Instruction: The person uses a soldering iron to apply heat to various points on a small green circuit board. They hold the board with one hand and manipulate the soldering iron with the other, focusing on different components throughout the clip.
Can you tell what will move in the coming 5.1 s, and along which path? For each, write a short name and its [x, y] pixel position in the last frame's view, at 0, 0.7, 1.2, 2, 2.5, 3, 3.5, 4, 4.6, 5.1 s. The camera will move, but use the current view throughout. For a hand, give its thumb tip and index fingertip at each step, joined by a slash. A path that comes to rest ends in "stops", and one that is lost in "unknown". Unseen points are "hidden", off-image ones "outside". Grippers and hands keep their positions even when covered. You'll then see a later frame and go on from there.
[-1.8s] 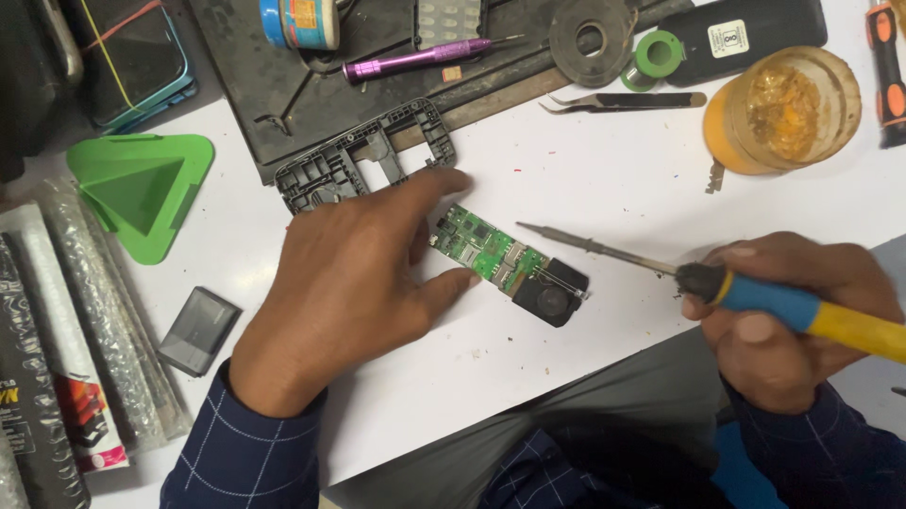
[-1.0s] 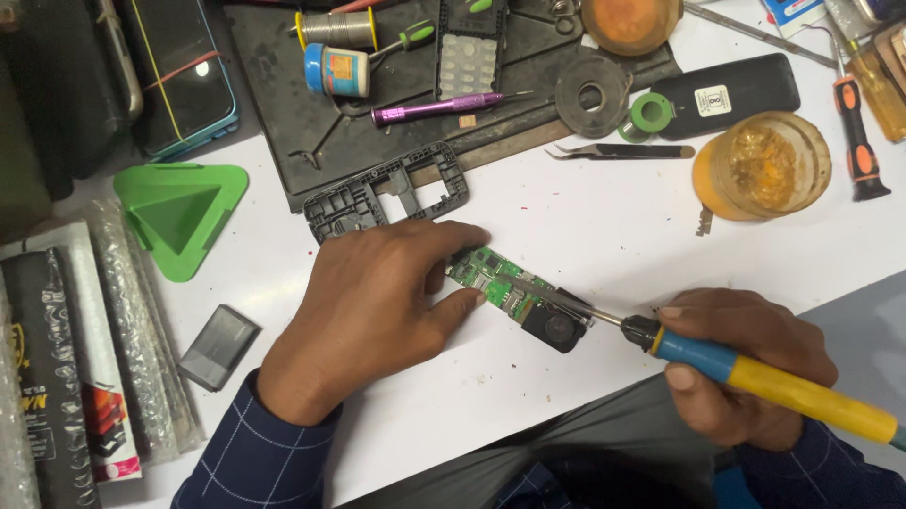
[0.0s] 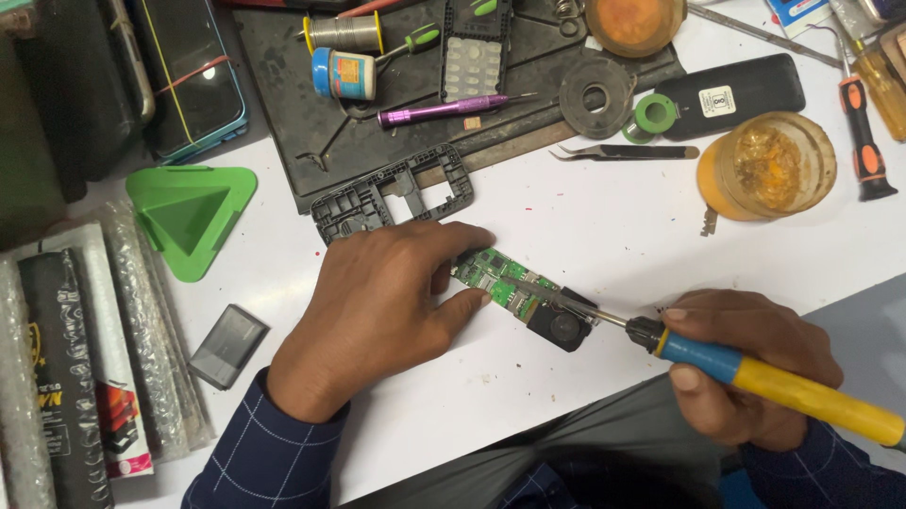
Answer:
right hand: [681, 353]/[688, 310] [680, 354]/[684, 313] [680, 349]/[688, 309] [680, 342]/[690, 300] [687, 349]/[692, 306] [673, 356]/[680, 313] [660, 354]/[670, 313] [663, 349]/[673, 309] [671, 349]/[678, 306] [675, 348]/[681, 305]

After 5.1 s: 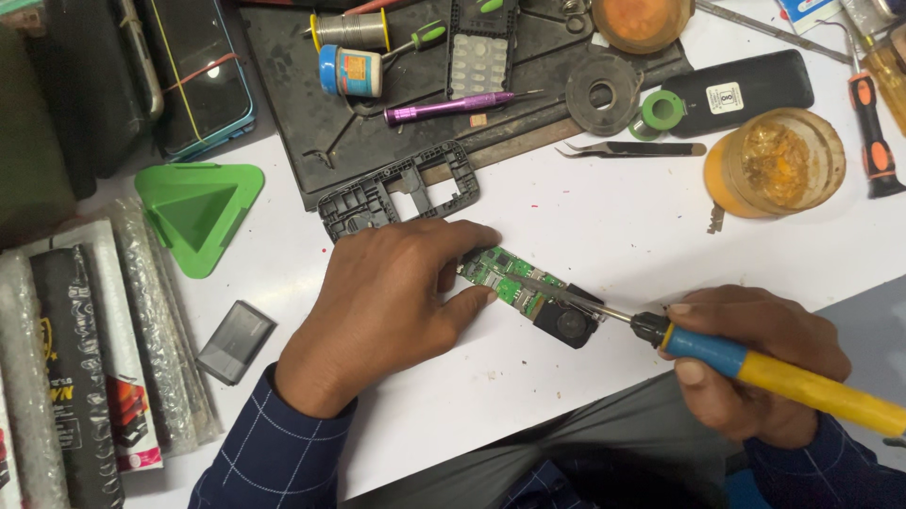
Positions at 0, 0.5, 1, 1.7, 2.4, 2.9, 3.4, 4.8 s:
soldering iron with blue and yellow handle: [687, 342] [694, 337] [734, 314] [739, 307] [740, 306] [746, 315] [725, 349] [697, 355]
small green circuit board with black speaker end: [531, 294] [532, 295] [531, 291] [485, 351] [475, 322] [465, 318] [477, 315] [479, 327]
left hand: [483, 297]/[490, 244] [483, 297]/[490, 244] [501, 291]/[470, 233] [512, 337]/[463, 272] [498, 349]/[479, 282] [468, 325]/[474, 270] [500, 317]/[498, 260] [483, 318]/[497, 262]
right hand: [682, 345]/[689, 302] [687, 337]/[697, 295] [733, 316]/[748, 272] [741, 319]/[744, 281] [733, 312]/[722, 274] [752, 314]/[733, 301] [721, 345]/[730, 313] [677, 353]/[701, 316]

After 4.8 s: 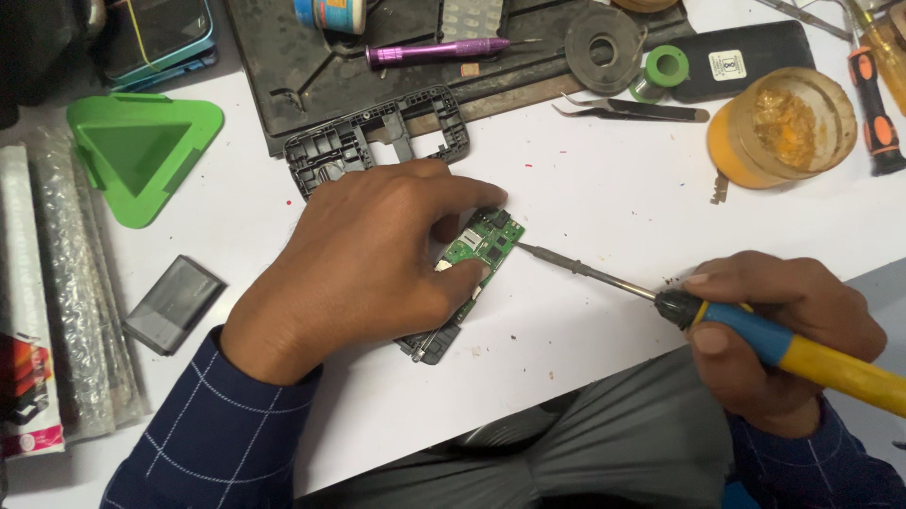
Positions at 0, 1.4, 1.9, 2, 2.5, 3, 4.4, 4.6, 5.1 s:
left hand: [467, 270]/[486, 207] [467, 269]/[489, 209] [467, 271]/[488, 210] [467, 271]/[489, 208] [469, 269]/[487, 210] [469, 272]/[487, 207] [468, 274]/[487, 209] [469, 272]/[487, 207] [466, 251]/[479, 198]
right hand: [694, 315]/[718, 278] [676, 313]/[702, 273] [678, 308]/[702, 271] [675, 310]/[699, 273] [675, 311]/[702, 272] [687, 312]/[713, 278] [682, 312]/[707, 275] [681, 310]/[703, 274] [699, 325]/[722, 287]

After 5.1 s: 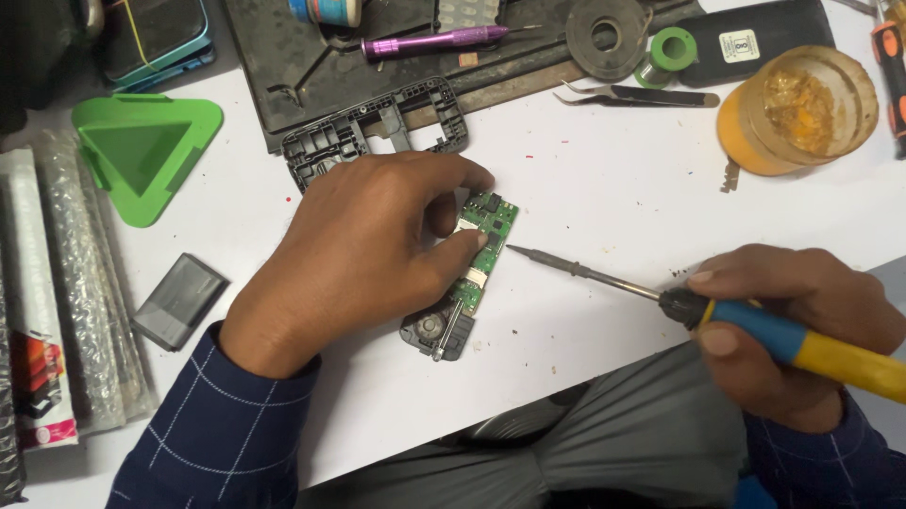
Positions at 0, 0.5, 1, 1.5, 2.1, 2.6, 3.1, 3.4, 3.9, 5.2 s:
soldering iron with blue and yellow handle: [718, 317] [706, 320] [725, 316] [710, 361] [701, 355] [700, 355] [697, 353] [696, 354] [699, 353] [733, 312]
small green circuit board with black speaker end: [464, 274] [464, 275] [470, 268] [471, 261] [466, 253] [466, 254] [466, 253] [465, 252] [466, 253] [459, 242]
left hand: [465, 245]/[478, 191] [460, 241]/[479, 191] [460, 234]/[470, 182] [474, 254]/[471, 183] [467, 245]/[462, 173] [467, 248]/[459, 179] [467, 248]/[462, 178] [468, 248]/[462, 180] [467, 248]/[462, 178] [461, 238]/[453, 159]
right hand: [706, 318]/[731, 278] [688, 319]/[714, 273] [717, 314]/[737, 269] [706, 360]/[714, 315] [688, 355]/[705, 309] [688, 351]/[703, 307] [686, 348]/[698, 305] [687, 350]/[699, 307] [689, 349]/[704, 304] [750, 311]/[747, 258]

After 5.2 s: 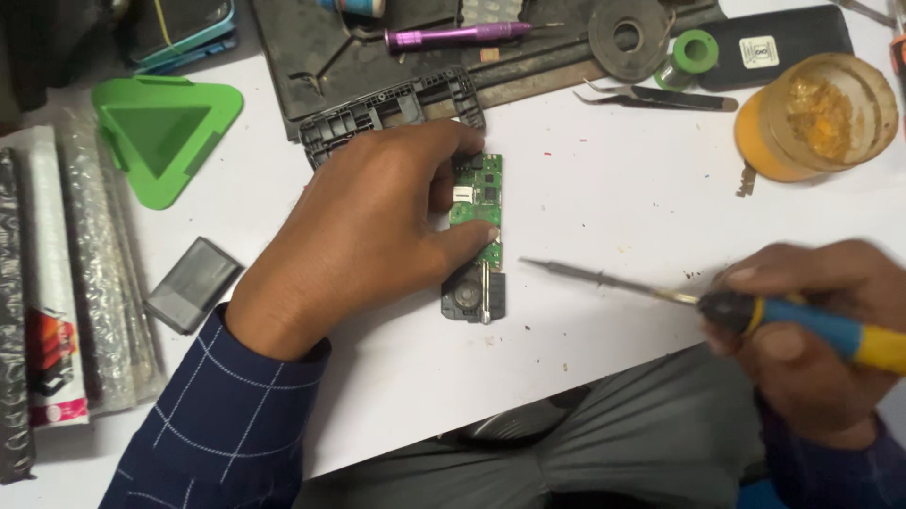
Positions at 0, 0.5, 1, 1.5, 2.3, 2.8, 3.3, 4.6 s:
soldering iron with blue and yellow handle: [747, 314] [717, 280] [698, 279] stops
small green circuit board with black speaker end: [474, 236] [462, 224] stops
left hand: [477, 232]/[471, 153] [462, 219]/[456, 140] [463, 220]/[458, 137] [463, 219]/[457, 140] stops
right hand: [766, 313]/[763, 261] [696, 292]/[705, 246] [671, 293]/[681, 250] [665, 289]/[677, 248] stops

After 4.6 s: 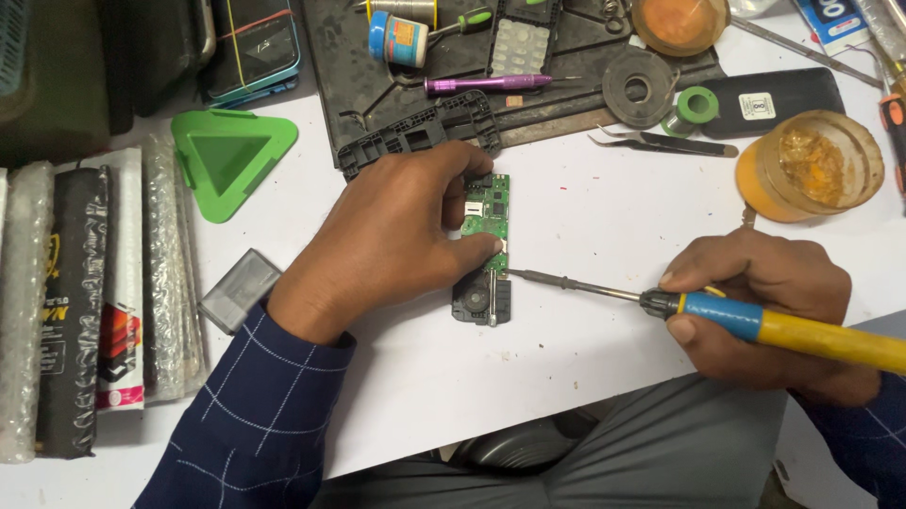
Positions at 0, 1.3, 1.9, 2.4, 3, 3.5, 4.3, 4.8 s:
soldering iron with blue and yellow handle: [697, 310] [698, 305] [696, 303] [699, 301] [720, 296] [723, 310] [698, 329] [694, 326]
small green circuit board with black speaker end: [483, 249] [483, 250] [483, 250] [483, 250] [489, 264] [494, 266] stops
left hand: [485, 248]/[482, 180] [483, 248]/[481, 178] [484, 250]/[482, 179] [483, 248]/[481, 178] [481, 253]/[492, 190] [472, 252]/[495, 182] [478, 260]/[500, 188] [472, 259]/[497, 191]
right hand: [672, 318]/[684, 280] [675, 313]/[685, 276] [674, 313]/[681, 275] [674, 311]/[685, 272] [699, 301]/[712, 264] [719, 318]/[723, 269] [698, 342]/[692, 287] [701, 339]/[691, 285]

